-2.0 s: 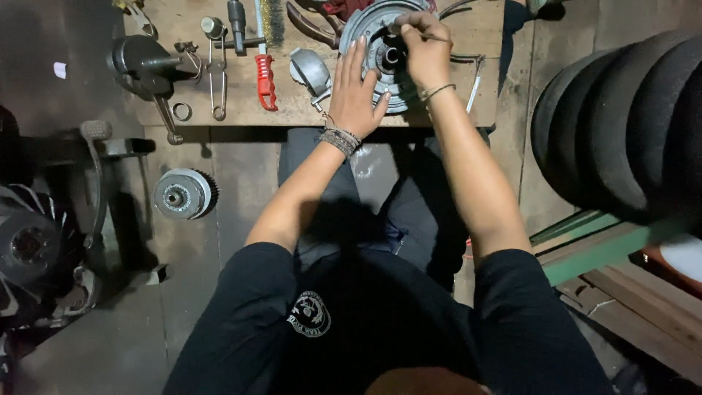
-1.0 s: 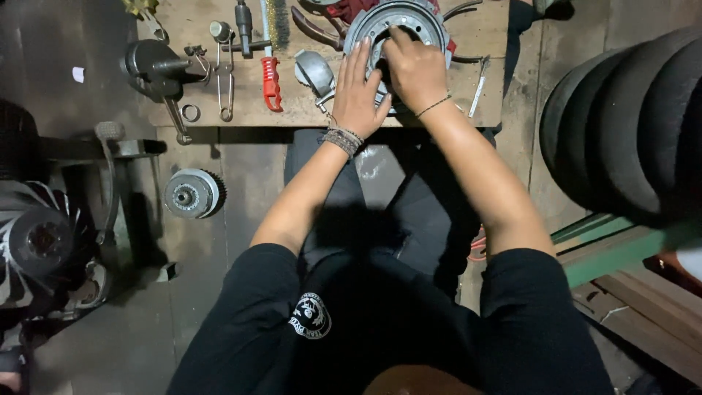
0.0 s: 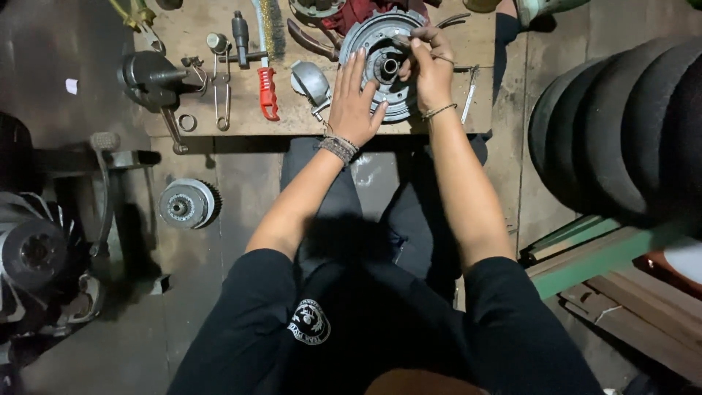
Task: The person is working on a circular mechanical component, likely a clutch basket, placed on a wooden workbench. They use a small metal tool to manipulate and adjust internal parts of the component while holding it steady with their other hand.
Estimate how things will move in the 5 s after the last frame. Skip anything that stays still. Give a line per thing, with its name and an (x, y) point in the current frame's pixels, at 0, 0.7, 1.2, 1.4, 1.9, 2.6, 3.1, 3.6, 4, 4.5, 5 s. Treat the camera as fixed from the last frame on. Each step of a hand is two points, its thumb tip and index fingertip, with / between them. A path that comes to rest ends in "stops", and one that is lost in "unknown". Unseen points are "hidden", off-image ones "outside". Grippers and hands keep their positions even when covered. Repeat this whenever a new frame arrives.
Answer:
small thin metal tool: (423, 50) (468, 64) (481, 54) (482, 54) (413, 52) (394, 56) (378, 43) (395, 49) (421, 30) (420, 30) (383, 44)
left hand: (388, 100)/(377, 89) (410, 102)/(420, 62) (414, 104)/(420, 65) (409, 100)/(407, 65) (394, 99)/(379, 59) (386, 108)/(379, 62) (376, 101)/(360, 53) (390, 100)/(360, 53) stops
right hand: (413, 38)/(413, 35) (465, 51)/(465, 41) (471, 40)/(467, 28) (475, 42)/(470, 30) (404, 40)/(398, 33) (396, 47)/(392, 38) (383, 52)/(377, 40) (393, 43)/(392, 27) (405, 22)/(401, 18) (402, 25)/(395, 21) (390, 59)/(376, 45)

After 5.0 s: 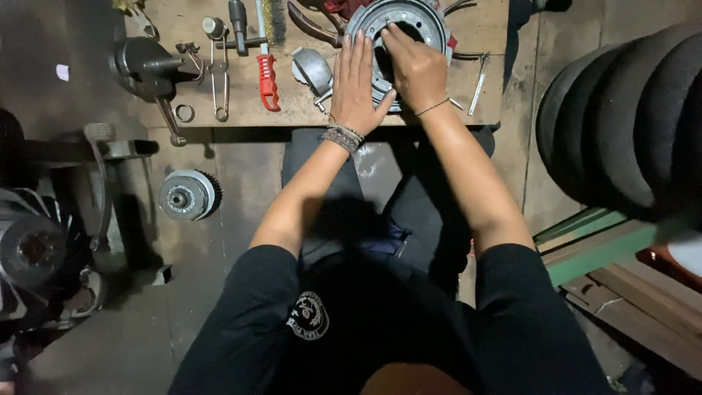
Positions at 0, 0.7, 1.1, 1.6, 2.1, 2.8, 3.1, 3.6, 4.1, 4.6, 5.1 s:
small thin metal tool: (389, 29) hidden hidden (403, 36) (389, 29) (401, 12) (406, 6) (387, 38) (431, 24) (434, 15) outside
right hand: (397, 45)/(382, 30) (356, 10)/(362, 19) unknown

